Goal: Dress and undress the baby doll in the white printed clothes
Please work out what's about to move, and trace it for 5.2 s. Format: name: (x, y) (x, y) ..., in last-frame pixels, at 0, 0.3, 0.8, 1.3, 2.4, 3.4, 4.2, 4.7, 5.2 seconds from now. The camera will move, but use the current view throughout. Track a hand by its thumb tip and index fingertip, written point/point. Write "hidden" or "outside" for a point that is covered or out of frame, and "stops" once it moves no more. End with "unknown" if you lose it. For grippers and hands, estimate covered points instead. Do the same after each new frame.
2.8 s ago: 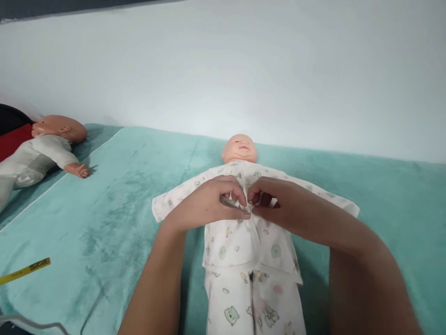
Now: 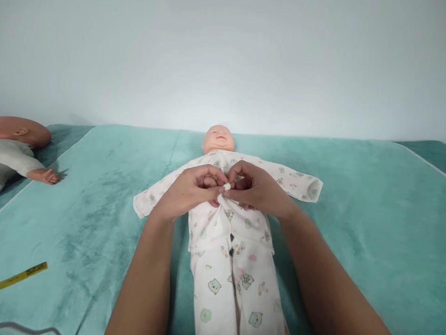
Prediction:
white printed baby shirt: (228, 200) (227, 200) (226, 199) (227, 198) (230, 207) (222, 216) (216, 219) (225, 201) (225, 195)
left hand: (227, 189)/(227, 185) (226, 190)/(223, 184) (226, 187)/(222, 182) (228, 184)/(227, 181) (193, 267)/(192, 244) (185, 261)/(191, 250) (179, 261)/(184, 257) (170, 242)/(170, 223) (152, 196)/(150, 185)
right hand: (224, 196)/(233, 185) (225, 194)/(231, 183) (229, 191)/(230, 184) (229, 187)/(228, 183) (266, 260)/(261, 230) (249, 258)/(239, 235) (231, 263)/(228, 263) (297, 212)/(299, 198) (304, 182)/(315, 178)

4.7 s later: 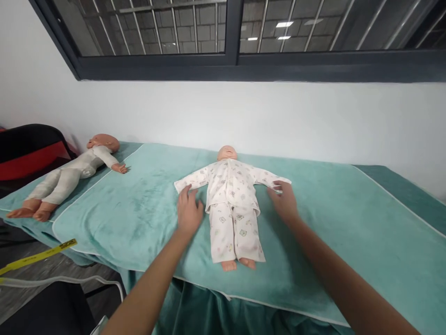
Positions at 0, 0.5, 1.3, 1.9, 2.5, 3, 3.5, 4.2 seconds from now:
baby doll in printed pajamas: (231, 197) (231, 197) (231, 197) (231, 197) (232, 196) (239, 181) stops
white printed baby shirt: (231, 184) (232, 183) (234, 183) (234, 182) (238, 176) (246, 160) (248, 168) (248, 168)
left hand: (198, 203)/(199, 192) (186, 181)/(184, 176) (181, 182)/(181, 176) (177, 183)/(177, 177) (219, 183)/(214, 176) unknown
right hand: (270, 188)/(274, 184) (282, 180)/(290, 180) (271, 179)/(274, 169) (274, 179)/(268, 172) (250, 181)/(246, 185) (254, 180)/(252, 169) (256, 185)/(259, 176) (252, 250)/(248, 228)

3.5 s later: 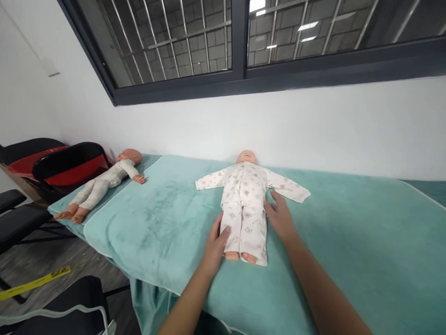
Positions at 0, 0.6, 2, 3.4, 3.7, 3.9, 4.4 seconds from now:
bundle of white clothes with teal prints: hidden hidden outside hidden (176, 307) (185, 267) (249, 228)
right hand: (264, 202)/(269, 191) (253, 280)/(250, 252) (286, 240)/(285, 234) (286, 247)/(282, 244) (287, 249)/(281, 246) (287, 249)/(281, 246) (310, 247)/(302, 237)

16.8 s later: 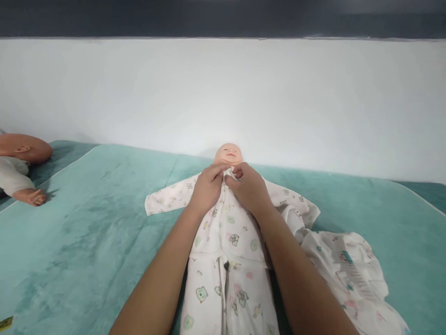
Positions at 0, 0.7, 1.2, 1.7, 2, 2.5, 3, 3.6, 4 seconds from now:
left hand: (221, 174)/(235, 169) (221, 177)/(235, 169) (223, 191)/(234, 187) (218, 196)/(231, 189) (217, 197)/(232, 188) (218, 200)/(236, 187) (219, 198)/(236, 190) (226, 214)/(234, 207) (222, 212)/(232, 209)
right hand: (229, 178)/(234, 177) (239, 171)/(238, 175) (241, 187)/(244, 183) (231, 198)/(231, 198) (239, 197)/(237, 198) (241, 192)/(239, 194) (242, 193)/(240, 194) (234, 201)/(248, 219) (229, 220)/(242, 229)

